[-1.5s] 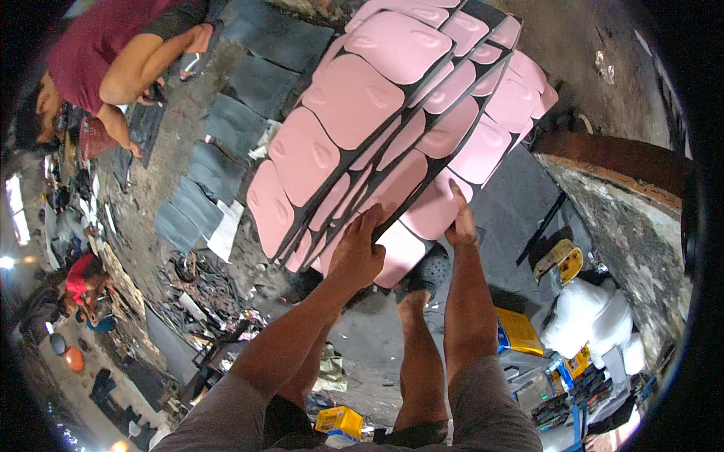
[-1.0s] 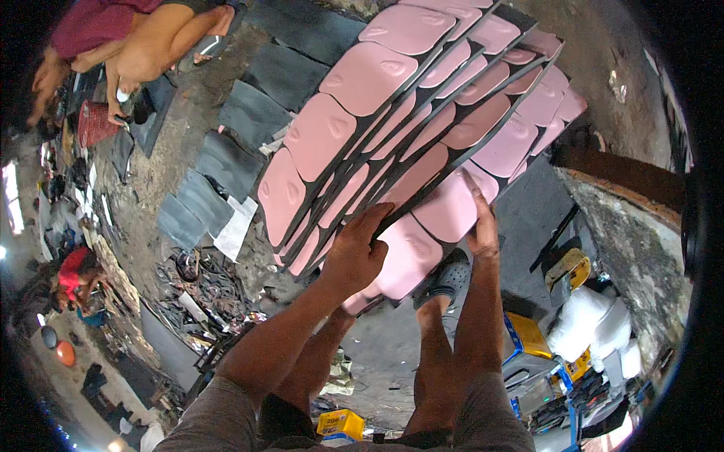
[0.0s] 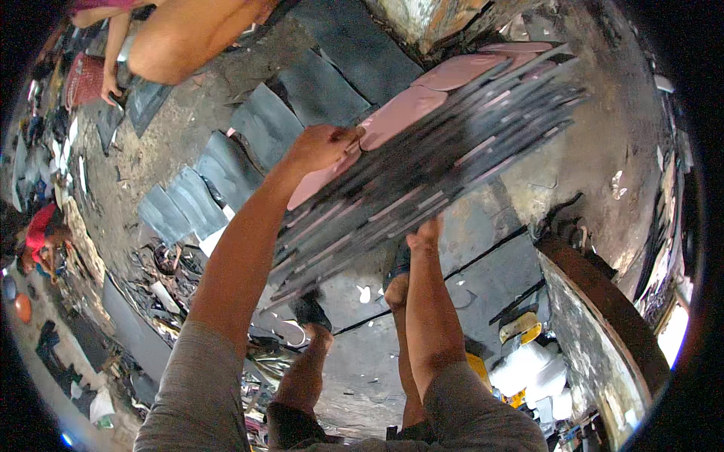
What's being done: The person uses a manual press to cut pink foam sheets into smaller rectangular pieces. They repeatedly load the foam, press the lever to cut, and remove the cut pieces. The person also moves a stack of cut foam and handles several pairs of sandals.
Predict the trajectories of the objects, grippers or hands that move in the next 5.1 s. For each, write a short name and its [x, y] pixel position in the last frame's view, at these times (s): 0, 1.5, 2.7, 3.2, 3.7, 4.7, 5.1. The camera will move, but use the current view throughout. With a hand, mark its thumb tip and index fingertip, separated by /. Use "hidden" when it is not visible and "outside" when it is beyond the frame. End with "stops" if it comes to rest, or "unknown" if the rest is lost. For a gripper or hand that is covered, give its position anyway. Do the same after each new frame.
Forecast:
stack of pink foam sheets: [413, 164] [495, 78] [634, 113] [642, 184] [647, 219] [665, 236] [665, 236]
right hand: [450, 198]/[433, 194] [616, 296]/[594, 253] unknown

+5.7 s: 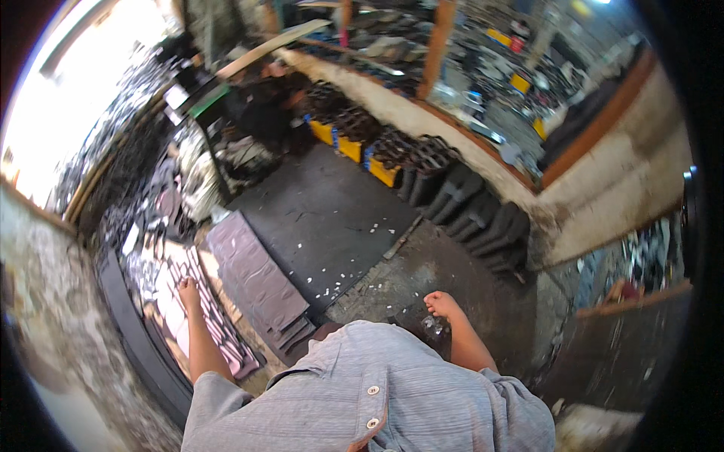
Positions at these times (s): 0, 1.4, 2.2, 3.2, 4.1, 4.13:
left hand: [194, 282]/[197, 282] [559, 267]/[554, 264] [569, 270]/[563, 272] [571, 201]/[569, 204] [552, 155]/[550, 157] [553, 156]/[550, 158]
right hand: [427, 299]/[428, 301] [526, 397]/[524, 397] [607, 303]/[606, 306] [595, 160]/[595, 161] [543, 90]/[543, 91] [539, 85]/[538, 85]

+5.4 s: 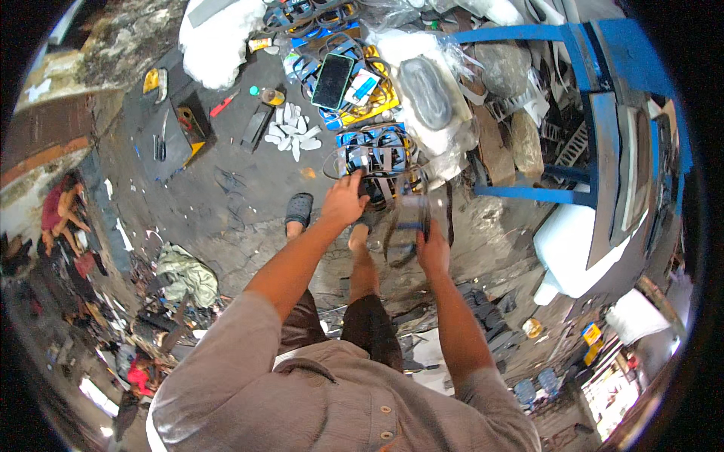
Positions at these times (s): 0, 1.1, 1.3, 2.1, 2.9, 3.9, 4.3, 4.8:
sole-shaped metal cutting die: [368, 184] [199, 326] [186, 340] hidden [60, 192] [73, 35] hidden hidden
sole-shaped metal cutting die: [364, 162] [185, 338] [179, 352] hidden [54, 193] [68, 36] hidden hidden
sole-shaped cutting die with blue bar: [407, 228] [418, 220] [354, 196] [141, 179] [111, 185] [105, 66] [112, 30] outside
sole-shaped metal cutting die: [436, 217] [426, 215] [356, 189] [129, 177] [101, 187] [97, 66] [104, 29] outside
left hand: [366, 198]/[360, 174] [212, 324]/[207, 313] [205, 345]/[201, 339] [172, 323]/[175, 323] [66, 204]/[67, 203] [68, 48]/[69, 48] unknown
right hand: [420, 234]/[432, 220] [437, 253]/[441, 247] [375, 216]/[381, 207] [139, 179]/[144, 170] [103, 196]/[110, 194] [75, 105]/[78, 109] [105, 33]/[107, 39] outside

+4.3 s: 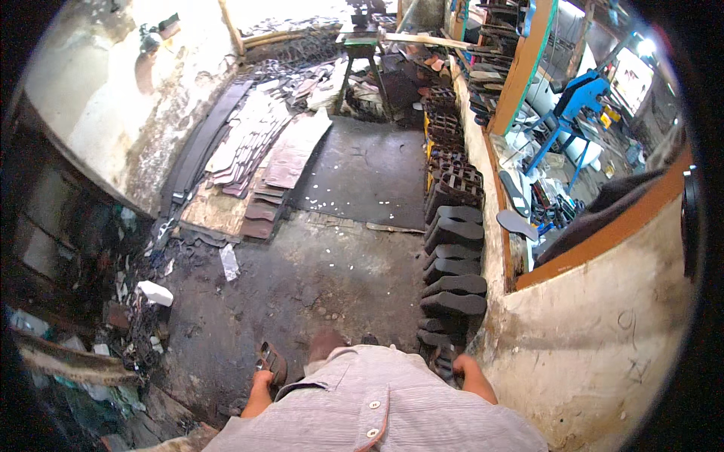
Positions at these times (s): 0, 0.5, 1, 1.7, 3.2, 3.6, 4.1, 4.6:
sole-shaped metal cutting die: [273, 364] [272, 250] [305, 146] [387, 46] [404, 44] [396, 39] [401, 34] [401, 34]
sole-shaped metal cutting die: [264, 362] [265, 247] [298, 143] [386, 38] [417, 35] stops
sole-shaped cutting die with blue bar: [443, 362] [424, 281] [422, 199] [425, 81] [432, 42] [432, 42] [432, 44] [432, 35]
sole-shaped metal cutting die: [451, 362] [429, 278] [427, 193] [433, 70] [441, 41] [441, 41] [442, 42] [444, 46]
left hand: [273, 378]/[268, 376] [264, 260]/[261, 262] [297, 150]/[292, 153] [381, 43]/[385, 44] [395, 44]/[398, 44] [400, 43]/[405, 44] [409, 38]/[410, 36] [431, 37]/[433, 36]
right hand: [451, 365]/[454, 367] [423, 290]/[429, 296] [420, 206]/[424, 211] [428, 78]/[434, 82] [414, 43]/[418, 43] [417, 44]/[417, 44] [436, 43]/[439, 41] [449, 47]/[453, 50]

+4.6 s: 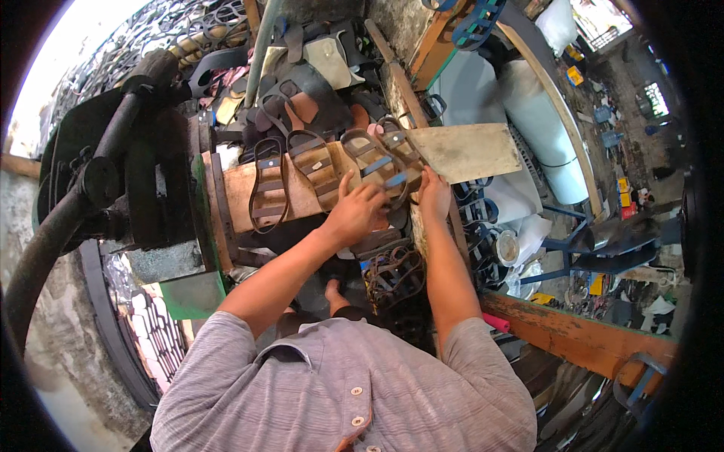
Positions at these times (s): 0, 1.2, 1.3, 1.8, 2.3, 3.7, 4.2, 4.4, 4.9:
sole-shaped metal cutting die: [268, 184] [283, 178] [289, 181] [290, 177] [292, 170] [274, 136] [373, 282] [400, 330] [401, 326]
sole-shaped metal cutting die: [318, 169] [317, 170] [321, 169] [321, 168] [313, 166] [282, 140] [374, 279] [400, 332] [408, 331]
sole-shaped cutting die with blue bar: [376, 167] [373, 173] [372, 171] [371, 171] [342, 242] [396, 270] stops
sole-shaped metal cutting die: [404, 155] [402, 160] [402, 157] [402, 160] [383, 251] [399, 286] stops
left hand: [379, 208]/[384, 198] [312, 187]/[291, 170] [313, 187]/[295, 170] [314, 182]/[294, 164] [314, 176]/[277, 157] [271, 135]/[247, 124] [352, 271]/[348, 258] [382, 330]/[384, 318] [402, 334]/[396, 323]
right hand: [422, 173]/[427, 168] [384, 172]/[393, 162] [386, 173]/[394, 162] [385, 171]/[393, 159] [367, 273]/[377, 268] [400, 332]/[406, 336] [352, 377]/[355, 378] [353, 378]/[355, 378] [344, 394]/[343, 395]

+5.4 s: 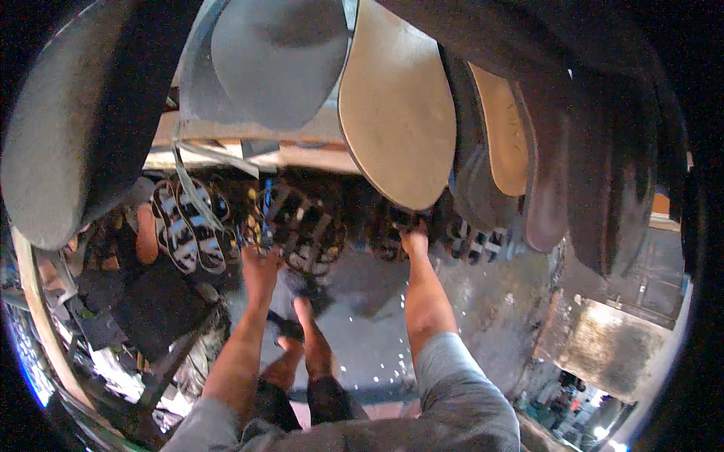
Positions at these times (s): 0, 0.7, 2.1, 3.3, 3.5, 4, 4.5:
pair of rusty sole cutting dies: [396, 232] [347, 239] [463, 221] [470, 220] stops
pair of gray sole cutting dies: hidden [398, 222] [398, 222] [404, 297] [382, 252] [376, 234] [377, 226]
left hand: [274, 250]/[257, 246] [248, 340]/[235, 330] [312, 380]/[299, 372] [350, 209]/[339, 203] [345, 219]/[332, 213] [351, 214]/[345, 212] [348, 215]/[341, 210]
right hand: [400, 230]/[419, 217] [340, 259]/[358, 247] [470, 233]/[489, 222] [422, 310]/[428, 288] [403, 271]/[410, 255] [393, 247]/[403, 231] [392, 237]/[402, 225]

